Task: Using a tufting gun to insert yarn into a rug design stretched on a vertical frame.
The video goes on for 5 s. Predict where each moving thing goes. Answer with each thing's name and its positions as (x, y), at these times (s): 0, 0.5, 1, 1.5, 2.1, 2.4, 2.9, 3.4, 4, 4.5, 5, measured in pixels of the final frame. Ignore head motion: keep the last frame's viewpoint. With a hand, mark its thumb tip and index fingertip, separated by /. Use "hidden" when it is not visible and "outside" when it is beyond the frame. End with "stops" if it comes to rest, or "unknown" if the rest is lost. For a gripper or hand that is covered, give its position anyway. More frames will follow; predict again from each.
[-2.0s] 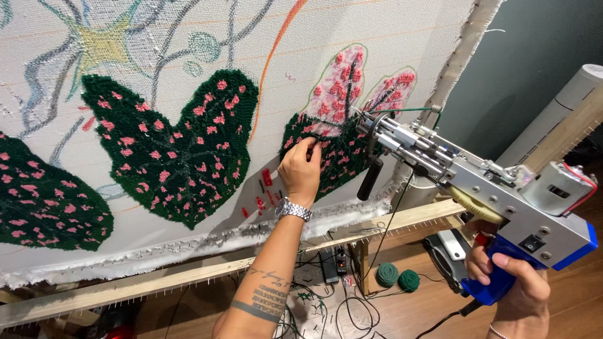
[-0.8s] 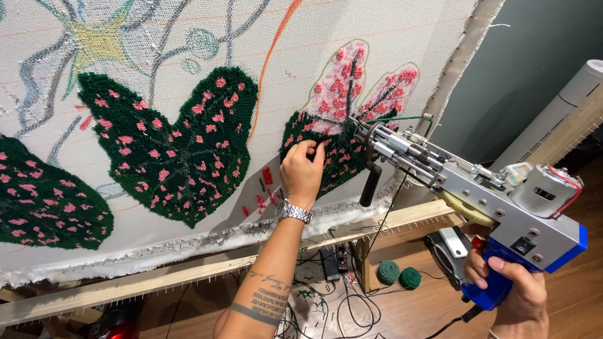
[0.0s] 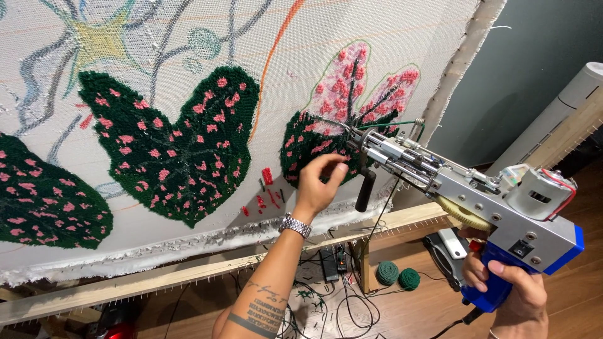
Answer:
silver and blue tufting gun: (476, 204) (456, 202) (455, 201) (456, 197) (446, 195) (443, 191) (425, 189) (421, 192) (446, 198) (457, 195) (449, 198)
left hand: (339, 163)/(337, 160) (376, 191)/(380, 188) (373, 189)/(378, 186) (368, 197)/(373, 196) (365, 192)/(374, 193) (368, 188)/(374, 190) (370, 180)/(365, 179) (366, 178)/(360, 176) (379, 184)/(374, 179) (376, 176)/(377, 175) (373, 187)/(379, 187)
right hand: (498, 265)/(488, 222) (463, 252)/(455, 227) (469, 252)/(453, 236) (466, 251)/(455, 229) (460, 245)/(458, 234) (457, 241)/(455, 231) (437, 241)/(432, 229) (432, 243)/(425, 227) (463, 251)/(459, 236) (469, 240)/(468, 228) (462, 242)/(455, 231)

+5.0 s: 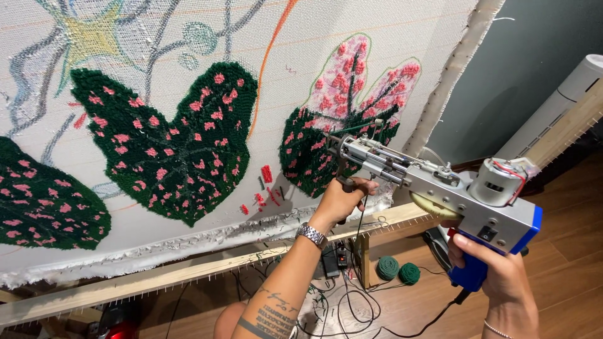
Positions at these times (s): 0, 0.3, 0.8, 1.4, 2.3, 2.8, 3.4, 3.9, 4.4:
silver and blue tufting gun: (447, 195) (440, 193) (433, 188) (421, 186) (451, 197) (448, 203) (452, 203) (443, 204) (445, 204)
left hand: (370, 185)/(376, 185) (362, 194)/(369, 194) (366, 187)/(363, 191) (362, 181)/(360, 181) (378, 182)/(368, 172) (374, 187)/(374, 189) (369, 202)/(376, 203) (376, 196)/(378, 197) (376, 192)/(376, 197)
right hand: (459, 240)/(452, 229) (453, 237)/(450, 228) (446, 231)/(448, 226) (430, 229)/(428, 223) (463, 244)/(459, 231) (464, 250)/(461, 231) (468, 250)/(463, 233) (458, 253)/(454, 239) (461, 256)/(452, 237)

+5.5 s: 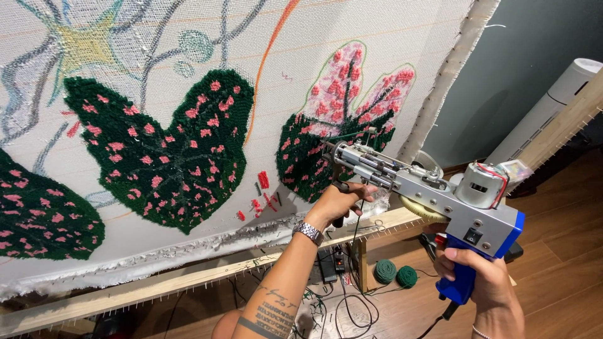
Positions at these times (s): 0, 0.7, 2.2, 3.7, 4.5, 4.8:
silver and blue tufting gun: (436, 202) (420, 194) (469, 210) (442, 195) (433, 192) (434, 192)
left hand: (366, 191)/(375, 190) (359, 180)/(367, 183) (321, 157)/(319, 157) (367, 190)/(366, 180) (360, 186)/(364, 184) (360, 184)/(362, 185)
right hand: (451, 251)/(443, 226) (431, 246)/(427, 234) (489, 265)/(482, 251) (464, 252)/(455, 235) (455, 246)/(443, 227) (457, 246)/(447, 227)

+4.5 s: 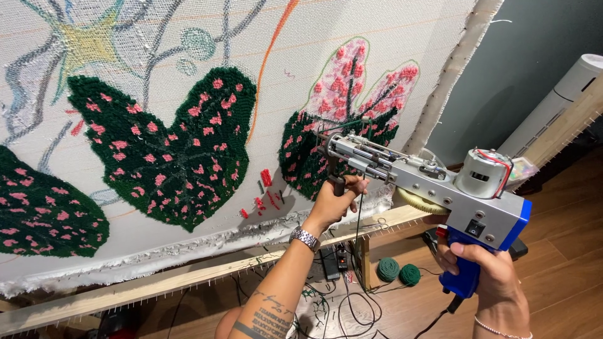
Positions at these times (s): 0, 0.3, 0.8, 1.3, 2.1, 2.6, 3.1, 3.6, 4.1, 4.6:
silver and blue tufting gun: (436, 192) (437, 192) (435, 191) (421, 187) (408, 184) (427, 188) (455, 198) (460, 199) (454, 200) (455, 196)
left hand: (362, 185)/(366, 182) (362, 183)/(364, 183) (362, 182)/(366, 186) (363, 175)/(361, 178) (354, 168)/(353, 169) (364, 172)/(360, 170) (377, 179)/(382, 182) (380, 187)/(378, 190) (376, 190)/(379, 187) (374, 186)/(379, 187)
right hand: (457, 247)/(446, 227) (459, 247)/(450, 227) (459, 246)/(450, 226) (441, 243)/(426, 219) (422, 237)/(417, 226) (446, 243)/(435, 217) (482, 257)/(468, 227) (486, 255)/(471, 214) (469, 254)/(453, 233) (475, 251)/(466, 230)

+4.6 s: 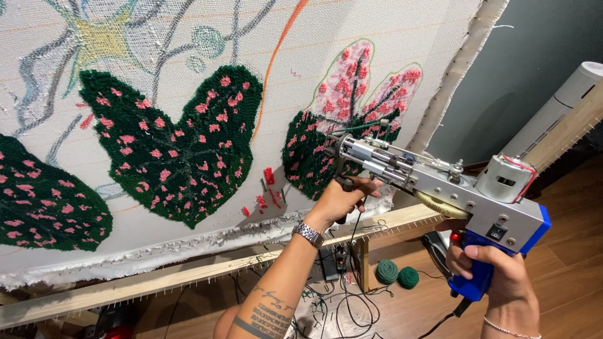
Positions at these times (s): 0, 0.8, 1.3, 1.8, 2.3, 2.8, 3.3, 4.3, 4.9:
silver and blue tufting gun: (454, 195) (437, 185) (432, 182) (412, 179) (409, 178) (428, 184) (458, 188) (452, 193) (446, 190)
left hand: (375, 185)/(380, 186) (368, 186)/(365, 191) (367, 182)/(364, 187) (357, 169)/(356, 174) (354, 167)/(353, 164) (367, 175)/(362, 171) (375, 172)/(381, 174) (373, 183)/(376, 187) (368, 191)/(371, 192)
right hand: (473, 249)/(465, 229) (459, 240)/(451, 224) (452, 236)/(444, 216) (424, 231)/(415, 221) (421, 231)/(408, 217) (447, 240)/(438, 216) (481, 247)/(473, 218) (475, 250)/(462, 226) (468, 243)/(454, 223)

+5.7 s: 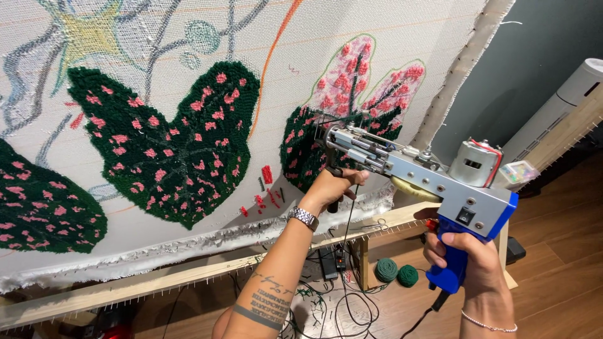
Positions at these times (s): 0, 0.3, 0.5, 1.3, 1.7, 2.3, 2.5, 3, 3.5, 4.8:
silver and blue tufting gun: (427, 182) (415, 182) (412, 181) (417, 181) (435, 185) (474, 195) (478, 200) (479, 207) (481, 206) (476, 206)
left hand: (366, 174)/(365, 179) (360, 170)/(360, 172) (359, 169)/(357, 172) (359, 166)/(355, 162) (373, 173)/(366, 166) (385, 172)/(390, 172) (360, 164)/(367, 159) (307, 137)/(313, 138) (325, 144)/(310, 145) (318, 149)/(316, 146)
right hand: (449, 234)/(436, 214) (433, 235)/(415, 218) (430, 234)/(418, 222) (435, 236)/(416, 218) (458, 242)/(449, 221) (503, 261)/(485, 225) (509, 268)/(489, 230) (508, 273)/(488, 235) (506, 271)/(482, 239) (507, 271)/(490, 228)

